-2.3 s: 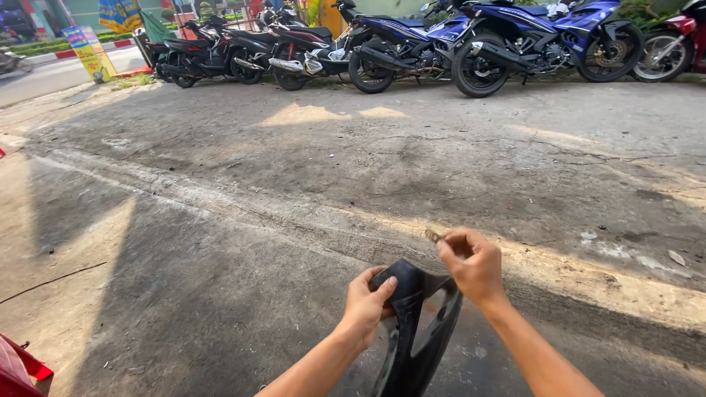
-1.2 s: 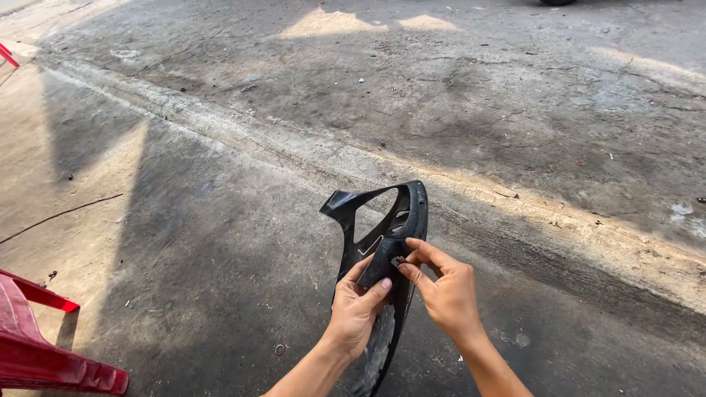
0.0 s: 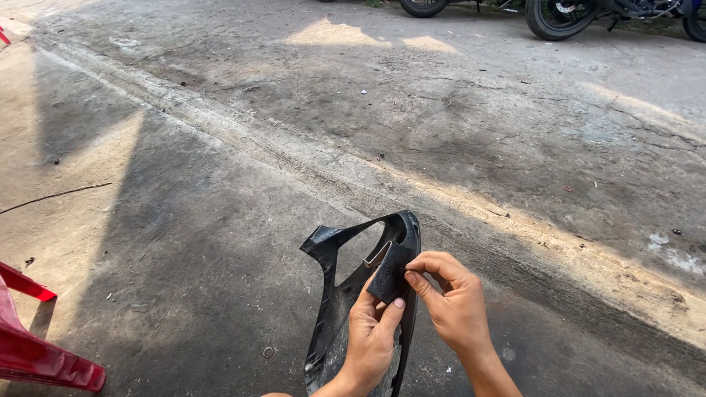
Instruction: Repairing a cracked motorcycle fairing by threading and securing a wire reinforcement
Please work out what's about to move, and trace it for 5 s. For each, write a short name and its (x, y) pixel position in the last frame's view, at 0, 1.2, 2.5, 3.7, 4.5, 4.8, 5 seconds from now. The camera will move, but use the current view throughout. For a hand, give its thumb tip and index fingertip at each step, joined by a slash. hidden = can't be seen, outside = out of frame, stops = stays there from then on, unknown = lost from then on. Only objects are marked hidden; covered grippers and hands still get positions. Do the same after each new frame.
black plastic motorcycle fairing: (359, 307) (354, 314) (347, 323) (351, 317) (344, 327) stops
left hand: (400, 305)/(397, 270) (409, 308)/(402, 274) (406, 316)/(402, 278) (408, 324)/(404, 280) (417, 322)/(409, 278) (407, 326)/(408, 280) (413, 324)/(409, 275)
right hand: (406, 280)/(406, 272) (405, 277)/(402, 259) (408, 264)/(405, 255) (398, 288)/(391, 277) (404, 282)/(397, 274) (394, 292)/(388, 282) (414, 276)/(408, 266)

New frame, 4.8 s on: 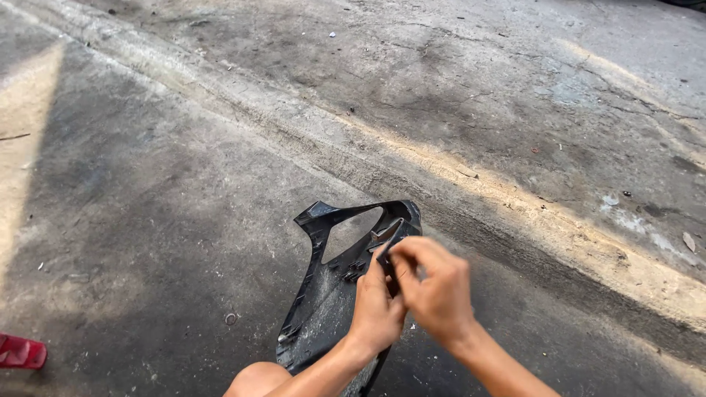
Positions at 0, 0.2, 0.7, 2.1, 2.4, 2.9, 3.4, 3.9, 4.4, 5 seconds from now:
right hand: (394, 259)/(388, 250) (413, 242)/(407, 233) (400, 256)/(394, 248) (402, 248)/(398, 239) (402, 252)/(396, 243) (399, 259)/(392, 249) (393, 266)/(385, 255) (389, 270)/(382, 258) (388, 269)/(383, 257) (395, 265)/(386, 254)

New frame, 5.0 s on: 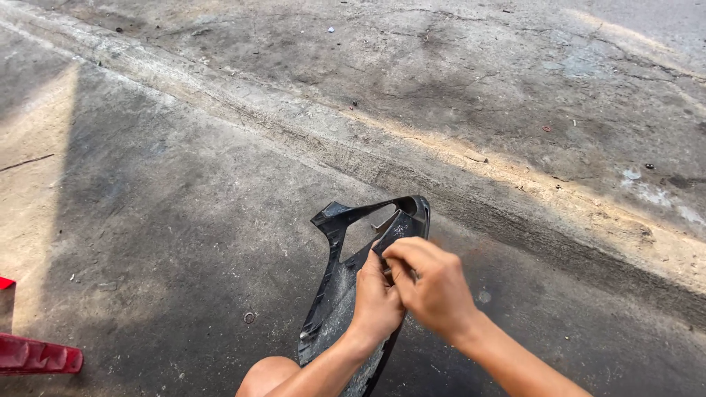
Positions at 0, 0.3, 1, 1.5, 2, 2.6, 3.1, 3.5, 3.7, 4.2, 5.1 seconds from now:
small metal blade: hidden (391, 245) (381, 250) (403, 228) hidden hidden hidden (404, 231) hidden hidden hidden
left hand: (406, 277)/(407, 249) (412, 279)/(408, 250) (408, 271)/(410, 249) (415, 279)/(414, 250) (413, 282)/(412, 248) (413, 280)/(410, 252) (417, 279)/(415, 250) (416, 281)/(414, 247) (420, 280)/(415, 246) (417, 275)/(414, 248) (408, 267)/(406, 251)
right hand: (396, 258)/(387, 247) (399, 250)/(390, 242) (390, 254)/(383, 245) (410, 233)/(404, 225) (406, 235)/(398, 230) (405, 238)/(400, 231) (403, 239)/(395, 233) (406, 241)/(398, 233) (406, 242)/(399, 234) (403, 247)/(397, 238) (390, 263)/(384, 252)

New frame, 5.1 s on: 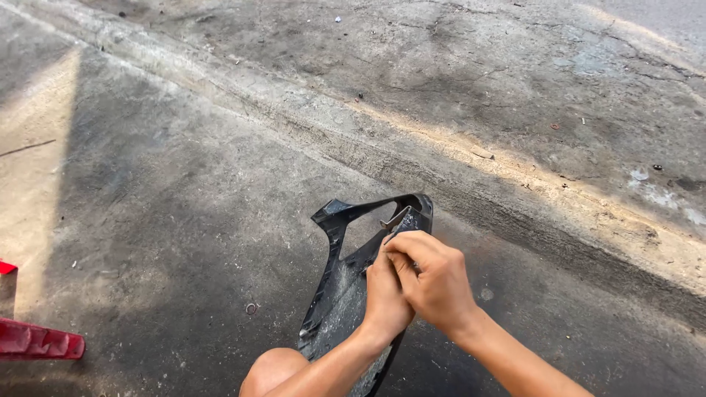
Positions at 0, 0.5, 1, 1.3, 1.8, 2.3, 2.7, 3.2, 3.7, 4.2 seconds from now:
left hand: (412, 263)/(410, 247) (414, 261)/(416, 247) (420, 265)/(420, 238) (418, 268)/(414, 239) (420, 276)/(416, 237) (424, 274)/(419, 236) (418, 281)/(418, 238) (424, 270)/(419, 245) (423, 278)/(419, 247) (430, 278)/(424, 247)
right hand: (394, 259)/(388, 247) (397, 250)/(389, 240) (408, 243)/(403, 232) (401, 242)/(393, 245) (399, 251)/(392, 254) (410, 247)/(404, 240) (413, 249)/(406, 240) (408, 253)/(402, 245) (404, 247)/(396, 253) (414, 237)/(407, 243)

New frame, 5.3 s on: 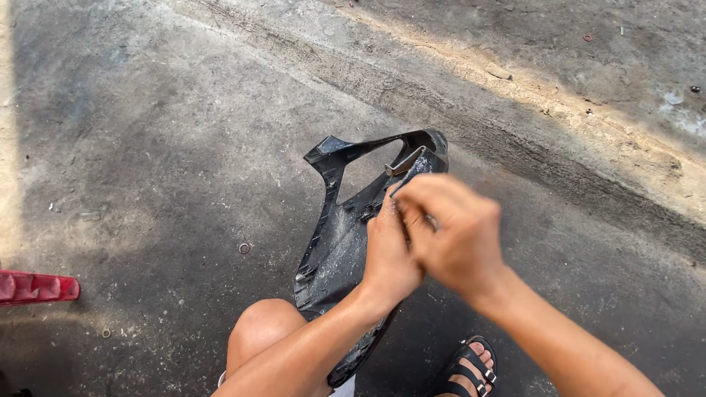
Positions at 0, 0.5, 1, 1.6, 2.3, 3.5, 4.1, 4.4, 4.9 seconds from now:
black plastic motorcycle fairing: (360, 239) (359, 240) (361, 243) (361, 245) (360, 242) (446, 211) (447, 241) (442, 243) (436, 238)
small metal blade: hidden hidden (416, 181) (399, 204) hidden (481, 134) (474, 148) (473, 146) (479, 138)
left hand: (427, 229)/(417, 196) (431, 234)/(429, 195) (439, 227)/(433, 205) (432, 228)/(425, 207) (426, 230)/(421, 208) (422, 244)/(420, 217) (418, 207)/(399, 164) (387, 181)/(370, 168) (439, 236)/(420, 195)
right hand: (402, 194)/(394, 198) (423, 175)/(414, 181) (425, 175)/(420, 178) (409, 191)/(401, 195) (426, 173)/(422, 181) (485, 144)/(480, 136) (478, 156)/(474, 147) (476, 153)/(473, 147) (470, 143)/(468, 136)

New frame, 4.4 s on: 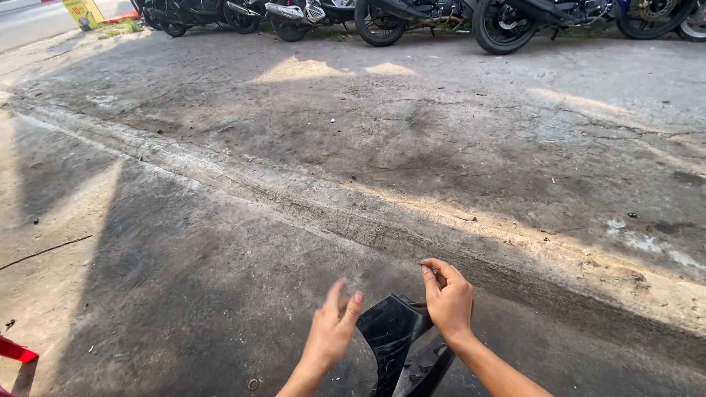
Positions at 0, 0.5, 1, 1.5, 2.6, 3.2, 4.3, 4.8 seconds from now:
black plastic motorcycle fairing: (410, 351) (400, 343) (341, 341) (339, 351) stops
small metal blade: (422, 265) (423, 258) (378, 292) (379, 292) (377, 294) (378, 296) (378, 298) (385, 293)
left hand: (356, 295)/(348, 287) (399, 341)/(385, 306) (393, 339)/(366, 300) (402, 340)/(369, 302) (399, 340)/(368, 302) stops
right hand: (425, 270)/(423, 265) (417, 262)/(415, 257) (385, 300)/(381, 291) (383, 302)/(377, 295) (382, 304)/(372, 296) (384, 305)/(376, 297) stops

